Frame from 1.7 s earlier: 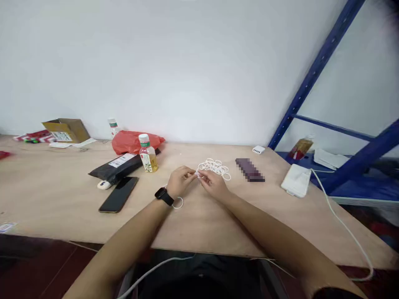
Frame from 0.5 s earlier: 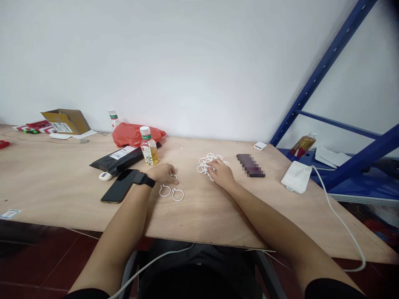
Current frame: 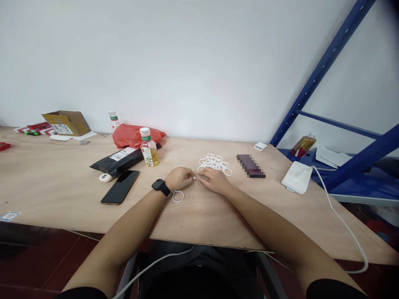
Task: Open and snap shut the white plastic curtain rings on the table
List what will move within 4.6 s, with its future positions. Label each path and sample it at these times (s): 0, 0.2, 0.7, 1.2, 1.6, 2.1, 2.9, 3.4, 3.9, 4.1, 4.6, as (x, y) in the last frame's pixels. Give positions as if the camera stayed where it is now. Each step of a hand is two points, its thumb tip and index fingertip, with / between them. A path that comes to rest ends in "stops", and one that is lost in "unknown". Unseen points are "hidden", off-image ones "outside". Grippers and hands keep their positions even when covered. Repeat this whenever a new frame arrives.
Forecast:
white plastic curtain ring: (178, 196) (178, 196) (178, 196) (178, 196) (178, 196) (178, 196) (178, 196) (187, 188) (198, 177) (200, 175) (204, 170)
white plastic curtain ring: (166, 192) (166, 192) (166, 192) (166, 192) (190, 177) (200, 171) (202, 180) hidden hidden hidden hidden
white plastic curtain ring: (194, 177) (197, 174) (198, 172) (202, 169) hidden hidden hidden hidden hidden hidden hidden
left hand: (193, 178)/(194, 178) (197, 176)/(197, 176) (198, 175)/(197, 172) (168, 190)/(168, 181) (189, 174)/(188, 175) (195, 170)/(199, 169) (202, 176)/(202, 176) (190, 187)/(187, 188) (198, 175)/(198, 176) (199, 175)/(201, 176) (198, 175)/(201, 168)
right hand: (199, 178)/(197, 175) (199, 176)/(197, 176) (203, 172)/(199, 173) (210, 167)/(206, 165) (197, 182)/(194, 176) (202, 172)/(200, 174) (200, 175)/(198, 178) (215, 163)/(215, 157) (200, 174)/(197, 173) (201, 173)/(199, 174) (204, 170)/(202, 170)

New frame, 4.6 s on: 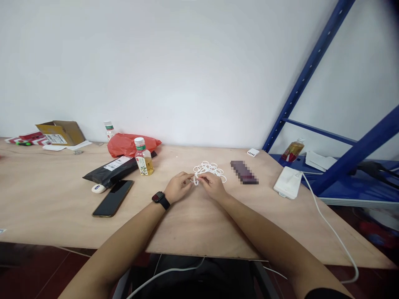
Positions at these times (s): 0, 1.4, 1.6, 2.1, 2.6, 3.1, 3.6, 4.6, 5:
pile of white curtain rings: (209, 170) (199, 180) (198, 180) (196, 176) (195, 174) (195, 173) (191, 172) stops
white plastic curtain ring: hidden hidden hidden hidden hidden hidden (199, 189) (191, 192) (188, 183)
left hand: (192, 183)/(195, 176) (200, 199)/(193, 172) (200, 198)/(192, 172) (196, 191)/(193, 168) (194, 191)/(190, 169) (194, 179)/(188, 162) (195, 179)/(197, 180) (192, 185)/(194, 185) (186, 180)/(191, 182)
right hand: (199, 178)/(196, 178) (200, 169)/(203, 163) (199, 172)/(198, 164) (196, 185)/(195, 166) (200, 188)/(199, 171) (202, 179)/(200, 173) (201, 184)/(200, 184) (195, 187)/(192, 188) (199, 181)/(198, 178)

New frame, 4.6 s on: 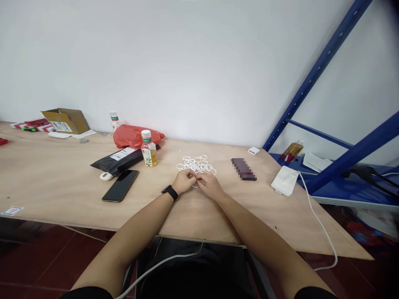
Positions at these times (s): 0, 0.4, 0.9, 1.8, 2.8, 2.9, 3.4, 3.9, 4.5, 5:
white plastic curtain ring: (195, 183) (193, 176) (189, 184) (181, 201) stops
white plastic curtain ring: hidden hidden (213, 172) (200, 179) (193, 188) (190, 195) (189, 199) stops
white plastic curtain ring: hidden hidden hidden hidden hidden hidden (205, 173) (202, 180) stops
left hand: (194, 178)/(196, 178) (189, 173)/(193, 175) (196, 185)/(194, 188) (197, 174)/(198, 171) (192, 177)/(194, 181) (195, 183)/(193, 187) (197, 180)/(197, 178) (197, 179)/(198, 173) (196, 174)/(199, 172) (196, 176)/(197, 174)
right hand: (197, 180)/(194, 180) (201, 174)/(200, 172) (212, 172)/(213, 173) (201, 174)/(206, 183) (202, 174)/(200, 173) (205, 173)/(205, 168) (205, 174)/(204, 173) (209, 170)/(204, 166) (200, 175)/(199, 179) (199, 176)/(198, 179)

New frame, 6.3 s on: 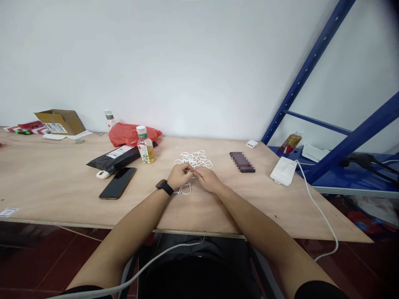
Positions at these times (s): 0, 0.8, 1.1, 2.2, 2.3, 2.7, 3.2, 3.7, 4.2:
white plastic curtain ring: (193, 171) (189, 190) stops
white plastic curtain ring: hidden (199, 173) (199, 174) (192, 172) (191, 173) (192, 177) (198, 187) stops
white plastic curtain ring: hidden hidden hidden hidden hidden hidden (204, 164) (195, 167) (191, 168)
left hand: (191, 172)/(192, 173) (190, 180)/(197, 176) (192, 181)/(196, 182) (189, 172)/(191, 172) (189, 172)/(191, 172) (188, 172)/(191, 173) (194, 179)/(195, 180) (195, 175)/(196, 164) (190, 166)/(190, 159)
right hand: (193, 172)/(192, 176) (199, 174)/(198, 172) (201, 171)/(201, 172) (192, 175)/(190, 175) (192, 174)/(190, 174) (193, 172)/(192, 170) (207, 167)/(206, 167) (200, 167)/(199, 168) (200, 167)/(197, 165)

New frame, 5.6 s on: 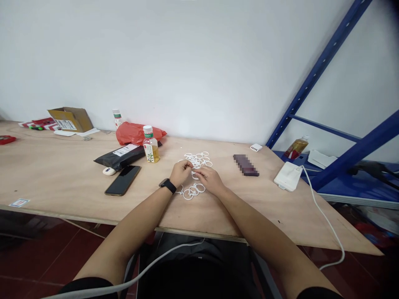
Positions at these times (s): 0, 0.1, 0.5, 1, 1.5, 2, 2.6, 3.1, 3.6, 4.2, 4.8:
white plastic curtain ring: (195, 174) (197, 173) (206, 181) (206, 181) (206, 181) hidden hidden hidden hidden hidden hidden
white plastic curtain ring: hidden hidden hidden (196, 169) (201, 171) (193, 173) (199, 184) hidden hidden hidden hidden
white plastic curtain ring: hidden hidden hidden hidden hidden hidden (203, 170) (198, 168) (200, 170) (197, 173) (195, 173)
left hand: (189, 167)/(192, 168) (186, 166)/(190, 163) (189, 172)/(187, 168) (192, 170)/(195, 165) (199, 172)/(200, 168) (190, 168)/(194, 170) (197, 179)/(200, 180) (196, 170)/(199, 164) (198, 170)/(199, 168) (196, 171)/(201, 169) (192, 170)/(195, 171)
right hand: (197, 173)/(193, 172) (198, 171)/(196, 172) (207, 169)/(204, 166) (205, 170)/(203, 171) (205, 166)/(203, 169) (197, 173)/(196, 175) (207, 169)/(204, 165) (207, 167)/(202, 164) (206, 168)/(203, 168) (201, 172)/(200, 171) (199, 166)/(198, 166)

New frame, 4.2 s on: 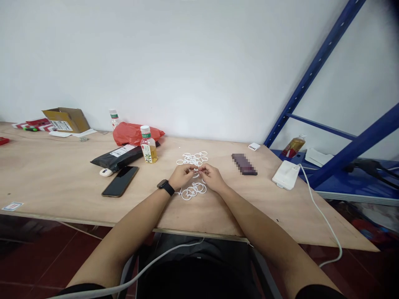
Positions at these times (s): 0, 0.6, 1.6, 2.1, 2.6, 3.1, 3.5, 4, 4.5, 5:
white plastic curtain ring: hidden hidden (196, 165) (196, 168) (193, 168) (192, 167) (201, 171) (210, 184) hidden hidden
white plastic curtain ring: hidden hidden hidden hidden hidden hidden hidden (182, 161) (198, 165) (198, 167)
left hand: (195, 171)/(200, 169) (190, 170)/(193, 171) (193, 169)/(194, 165) (198, 171)/(200, 169) (194, 173)/(195, 171) (193, 170)/(194, 169) (180, 169)/(185, 166) (179, 165)/(181, 159) (196, 165)/(199, 163) (196, 166)/(196, 167)
right hand: (200, 172)/(199, 171) (197, 166)/(196, 166) (200, 165)/(200, 166) (199, 164)/(200, 162) (196, 168)/(195, 165) (196, 166)/(196, 163) (202, 171)/(201, 172) (201, 171)/(198, 168) (200, 166)/(196, 160) (199, 168)/(197, 167)

